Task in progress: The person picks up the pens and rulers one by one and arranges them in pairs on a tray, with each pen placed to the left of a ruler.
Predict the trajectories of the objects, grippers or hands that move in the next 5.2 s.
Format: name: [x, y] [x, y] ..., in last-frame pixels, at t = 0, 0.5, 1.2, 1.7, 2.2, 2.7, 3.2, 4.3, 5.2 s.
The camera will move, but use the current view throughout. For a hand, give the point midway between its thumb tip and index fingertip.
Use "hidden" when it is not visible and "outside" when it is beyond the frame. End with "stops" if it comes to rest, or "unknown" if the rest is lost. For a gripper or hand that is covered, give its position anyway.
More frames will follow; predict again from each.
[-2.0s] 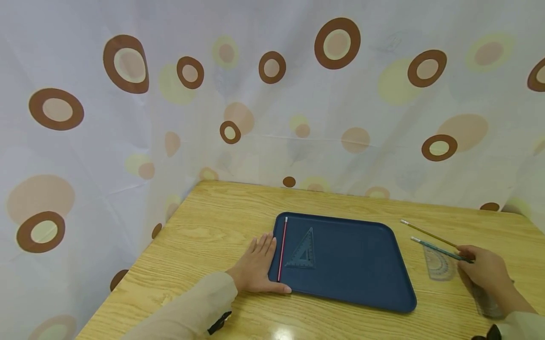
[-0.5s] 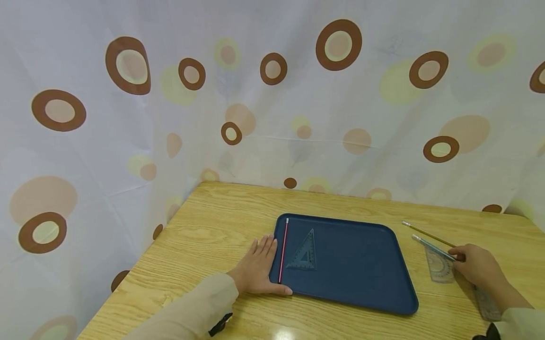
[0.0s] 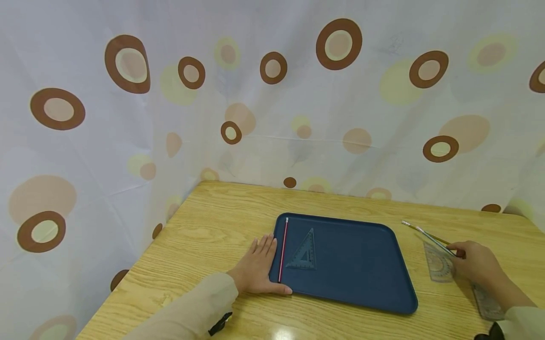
light blue pencil: [454, 256] [452, 254] [449, 256] [442, 255] [438, 255] [432, 253] [424, 253] [403, 254] [390, 252]
right hand: [449, 249] [447, 246] [443, 245] [438, 242] [432, 243] [428, 241] [422, 241] [402, 238] [389, 233]

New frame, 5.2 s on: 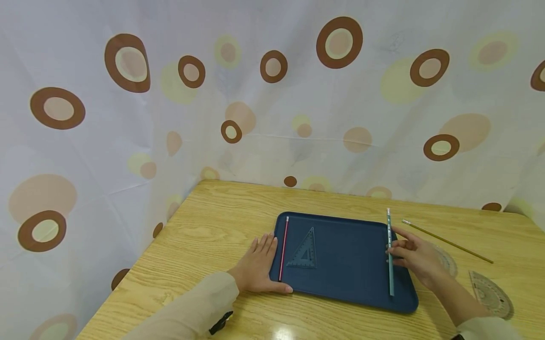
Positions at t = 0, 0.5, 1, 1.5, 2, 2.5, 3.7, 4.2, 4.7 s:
light blue pencil: [390, 251] [379, 247] [373, 246] [367, 247] [361, 249] [353, 250] [337, 251] [334, 252] [332, 254]
right hand: [389, 232] [379, 228] [372, 228] [369, 230] [364, 232] [357, 232] [342, 234] [339, 236] [337, 239]

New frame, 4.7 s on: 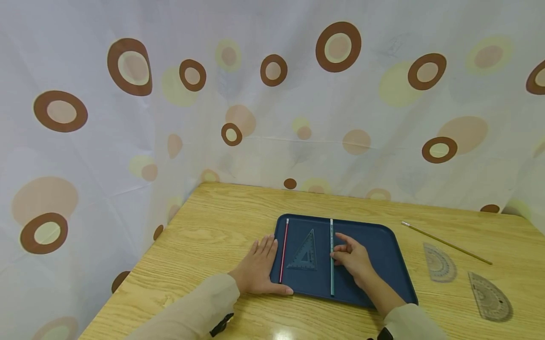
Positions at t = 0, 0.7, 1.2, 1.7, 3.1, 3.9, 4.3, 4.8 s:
right hand: [337, 241] [337, 242] [337, 243] [338, 242] [351, 239] [368, 240] [376, 240] [385, 240]

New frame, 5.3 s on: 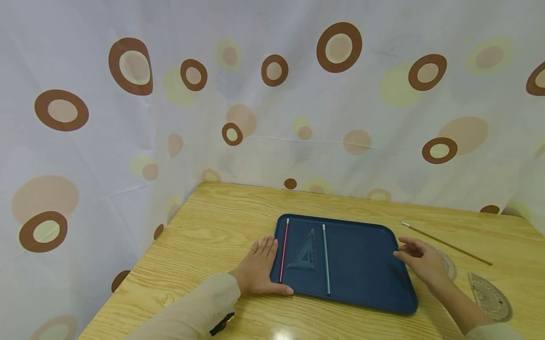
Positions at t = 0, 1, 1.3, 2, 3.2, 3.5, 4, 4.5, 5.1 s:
clear bluish protractor: [445, 263] [445, 263] [445, 263] [445, 263] [445, 263] [445, 263] [445, 263] [437, 263] [428, 259]
right hand: [397, 242] [416, 249] [421, 250] [430, 248] stops

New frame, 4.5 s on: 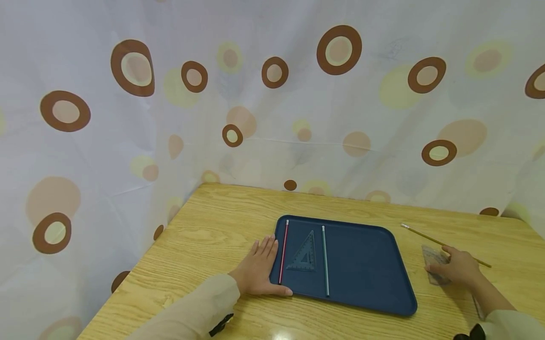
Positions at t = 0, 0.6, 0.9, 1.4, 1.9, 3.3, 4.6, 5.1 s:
clear bluish protractor: [436, 264] [427, 261] [426, 260] [426, 260] [425, 260] [427, 266] [424, 262] [424, 257]
right hand: [433, 252] [431, 252] [428, 249] [427, 248] [425, 249] [430, 249] [427, 244] [425, 242]

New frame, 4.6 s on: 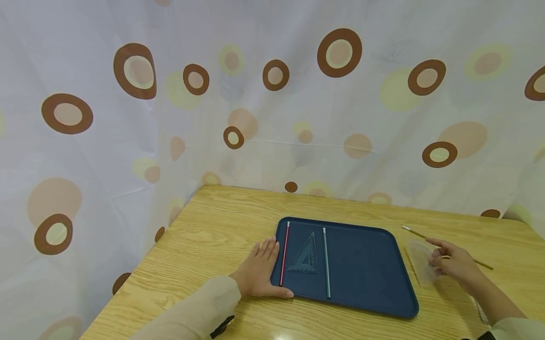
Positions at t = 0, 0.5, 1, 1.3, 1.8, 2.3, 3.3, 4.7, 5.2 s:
clear bluish protractor: [425, 263] [425, 259] [418, 248] [412, 247] [408, 246] [403, 247] [392, 253] [374, 257] [368, 260]
right hand: [428, 245] [426, 244] [420, 236] [414, 234] [411, 235] [407, 239] [396, 245] [380, 249] [376, 251]

